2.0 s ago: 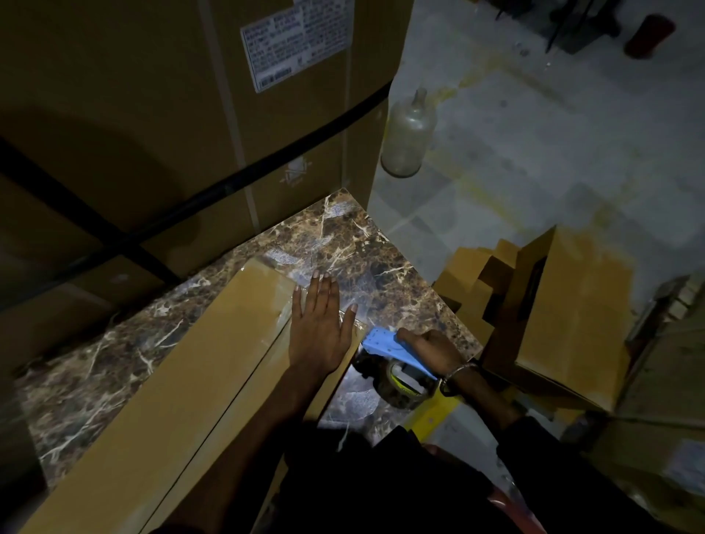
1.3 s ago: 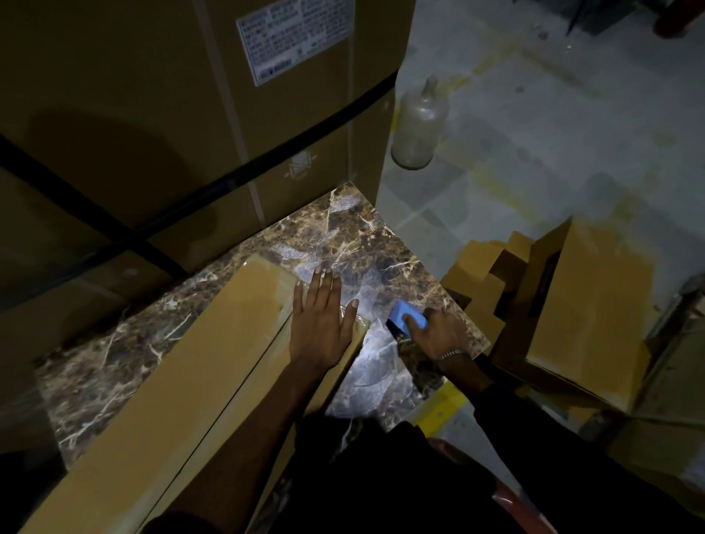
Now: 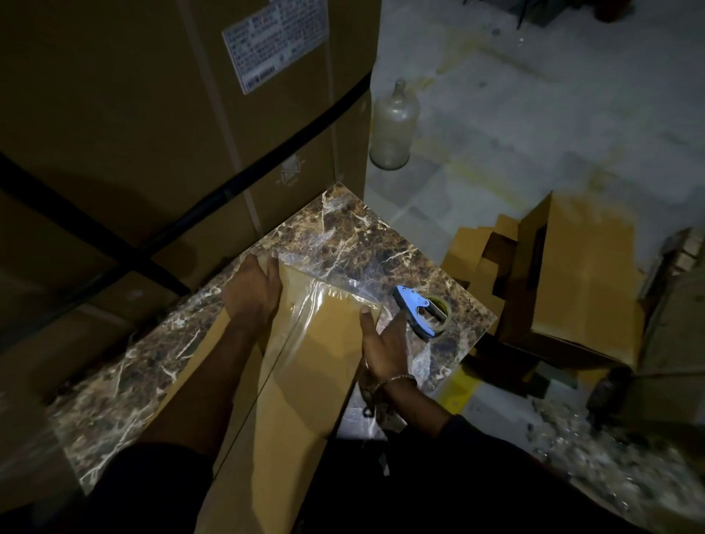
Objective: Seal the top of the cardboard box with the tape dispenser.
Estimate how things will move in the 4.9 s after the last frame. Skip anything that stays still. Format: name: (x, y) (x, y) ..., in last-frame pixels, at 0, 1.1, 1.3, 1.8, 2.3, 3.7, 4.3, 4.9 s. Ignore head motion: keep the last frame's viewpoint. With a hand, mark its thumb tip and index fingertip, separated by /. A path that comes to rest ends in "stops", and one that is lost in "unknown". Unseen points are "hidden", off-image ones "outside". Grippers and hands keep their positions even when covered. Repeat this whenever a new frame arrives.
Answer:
brown cardboard box: (270, 407) (271, 409) (275, 399) (248, 432) (258, 438) (273, 372) (273, 324) (266, 329)
left hand: (273, 254)/(257, 271) (259, 260)/(258, 264) (260, 261)/(259, 266) (227, 292)/(229, 320) (218, 375)/(172, 381) outside (210, 450)/(147, 462) (214, 454)/(201, 435)
right hand: (365, 306)/(400, 304) (309, 285)/(320, 273) (309, 268)/(329, 294) (254, 276)/(254, 249) (245, 273)/(236, 258) (304, 308)/(321, 278) (308, 288)/(310, 279) (410, 327)/(423, 320)

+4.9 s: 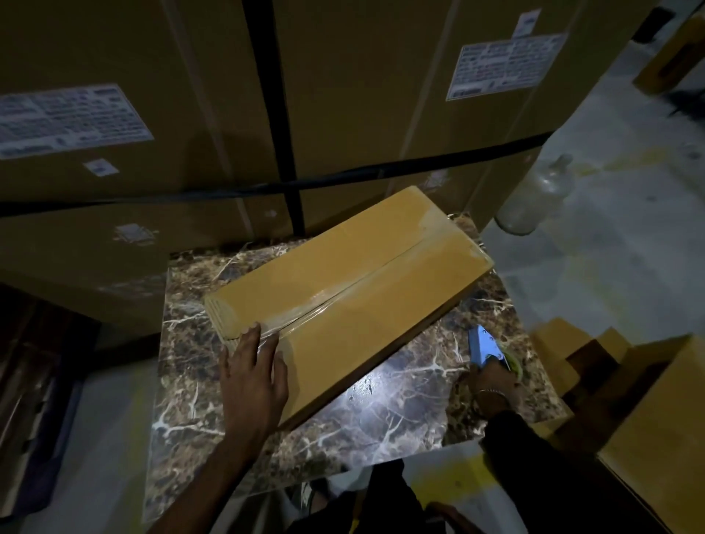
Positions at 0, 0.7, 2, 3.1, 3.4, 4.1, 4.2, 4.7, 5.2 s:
blue tape dispenser: (489, 352) (392, 384) (219, 347) (202, 344) (206, 342) (209, 338) (207, 337) (211, 357) (233, 366)
left hand: (277, 354)/(272, 337) (290, 353)/(299, 347) (205, 312)/(201, 293) (188, 295)/(181, 266) (211, 292)/(194, 266) (207, 288)/(210, 286) (210, 294)/(213, 295) (205, 288)/(210, 293) (201, 286)/(209, 296)
right hand: (472, 369)/(488, 371) (397, 392)/(397, 387) (201, 334)/(228, 353) (203, 330)/(219, 352) (211, 328)/(227, 348) (211, 320)/(232, 338) (213, 322)/(230, 339) (214, 340)/(234, 366) (229, 352)/(264, 357)

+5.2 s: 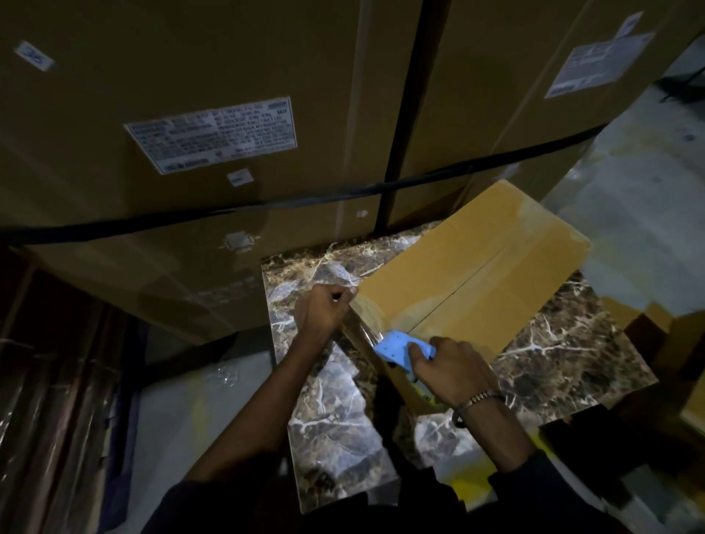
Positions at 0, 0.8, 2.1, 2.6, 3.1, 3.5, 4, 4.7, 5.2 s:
blue tape dispenser: (403, 356) (440, 390) (481, 445) (492, 456) (480, 448) (488, 446) (535, 373) (537, 383) (537, 383)
brown cardboard box: (468, 284) (468, 284) (468, 284) (468, 284) (468, 284) (468, 284) (485, 296) (469, 276) (472, 277)
left hand: (353, 284)/(348, 294) (385, 318)/(355, 284) (455, 388)/(422, 347) (446, 384)/(420, 347) (446, 383)/(419, 347) (444, 383)/(417, 346) (429, 398)/(406, 373) (434, 365)/(397, 361) (418, 389)/(398, 379)
right hand: (410, 341)/(426, 345) (449, 381)/(460, 395) (492, 444)/(504, 462) (502, 451)/(514, 475) (488, 432)/(499, 463) (496, 426)/(511, 454) (533, 384)/(545, 392) (473, 327)/(469, 312) (465, 339)/(462, 311)

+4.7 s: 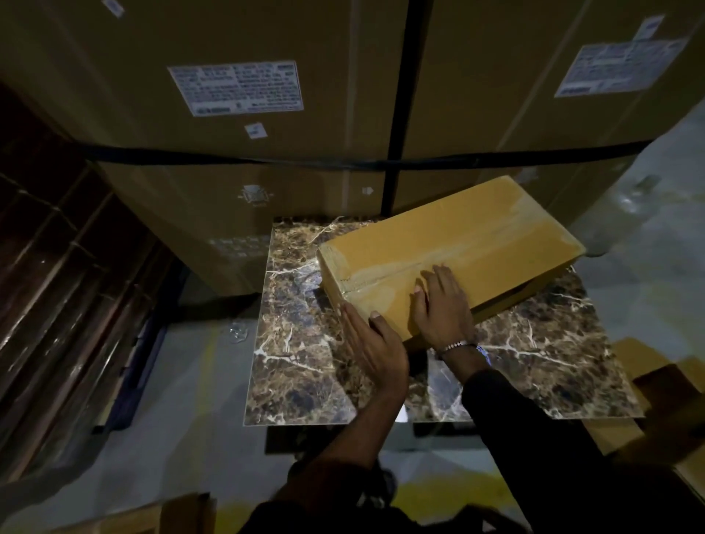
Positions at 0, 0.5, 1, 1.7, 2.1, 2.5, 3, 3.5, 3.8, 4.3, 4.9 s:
brown cardboard box: (446, 257) (450, 259) (451, 257) (453, 257) (443, 257) (443, 252) (438, 254) (434, 254) (447, 258) (458, 254) (298, 348)
left hand: (373, 311)/(345, 304) (358, 333)/(351, 330) (405, 343)/(372, 289) (346, 296)/(319, 278) (334, 265)/(326, 272) (343, 235)/(321, 227) (331, 243)/(338, 257) (326, 262)/(346, 265) (352, 275)/(339, 276) (356, 280)/(338, 290) (162, 485)/(161, 514)
right hand: (421, 288)/(426, 278) (412, 298)/(421, 277) (414, 297)/(422, 277) (407, 290)/(419, 285) (401, 289)/(418, 278) (401, 288)/(419, 276) (400, 288)/(417, 274) (446, 255)/(457, 248) (514, 217)/(534, 208) (541, 198)/(544, 211) (340, 237)/(351, 235)

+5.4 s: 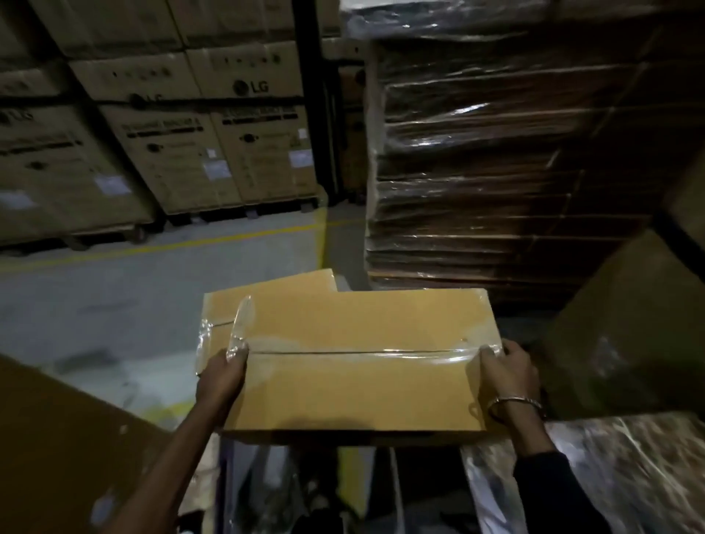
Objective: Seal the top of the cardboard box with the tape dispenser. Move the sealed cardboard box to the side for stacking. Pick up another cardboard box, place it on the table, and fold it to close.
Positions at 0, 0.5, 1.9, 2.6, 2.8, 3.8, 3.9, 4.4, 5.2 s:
brown cardboard box: (363, 361) (248, 277) (430, 413) stops
left hand: (247, 341)/(240, 354) (162, 291)/(160, 309) (484, 425)/(487, 430) outside outside unknown
right hand: (487, 350)/(495, 349) (339, 255)/(349, 257) (525, 462)/(529, 450) outside outside unknown

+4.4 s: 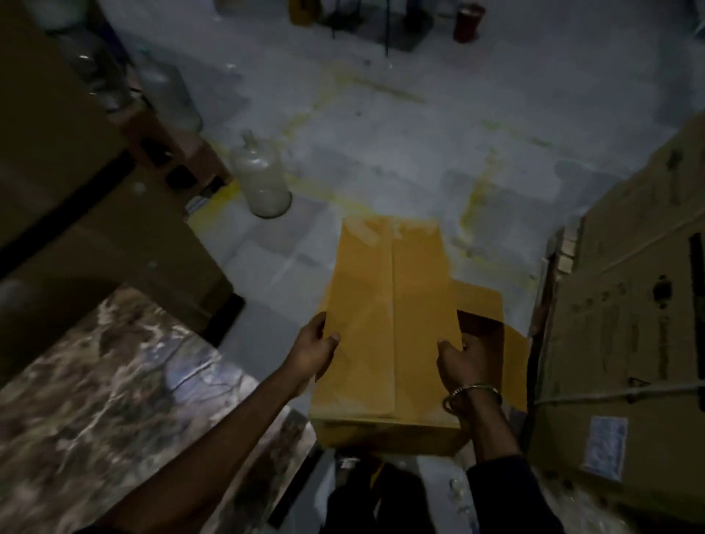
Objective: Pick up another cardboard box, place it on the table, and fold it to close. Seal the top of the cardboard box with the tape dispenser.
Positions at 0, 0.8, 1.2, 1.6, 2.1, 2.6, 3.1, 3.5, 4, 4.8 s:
brown cardboard box: (391, 330) outside outside outside outside outside outside outside outside outside
left hand: (336, 336)/(337, 318) outside outside outside outside unknown
right hand: (437, 335)/(448, 333) outside outside outside outside outside outside outside outside outside

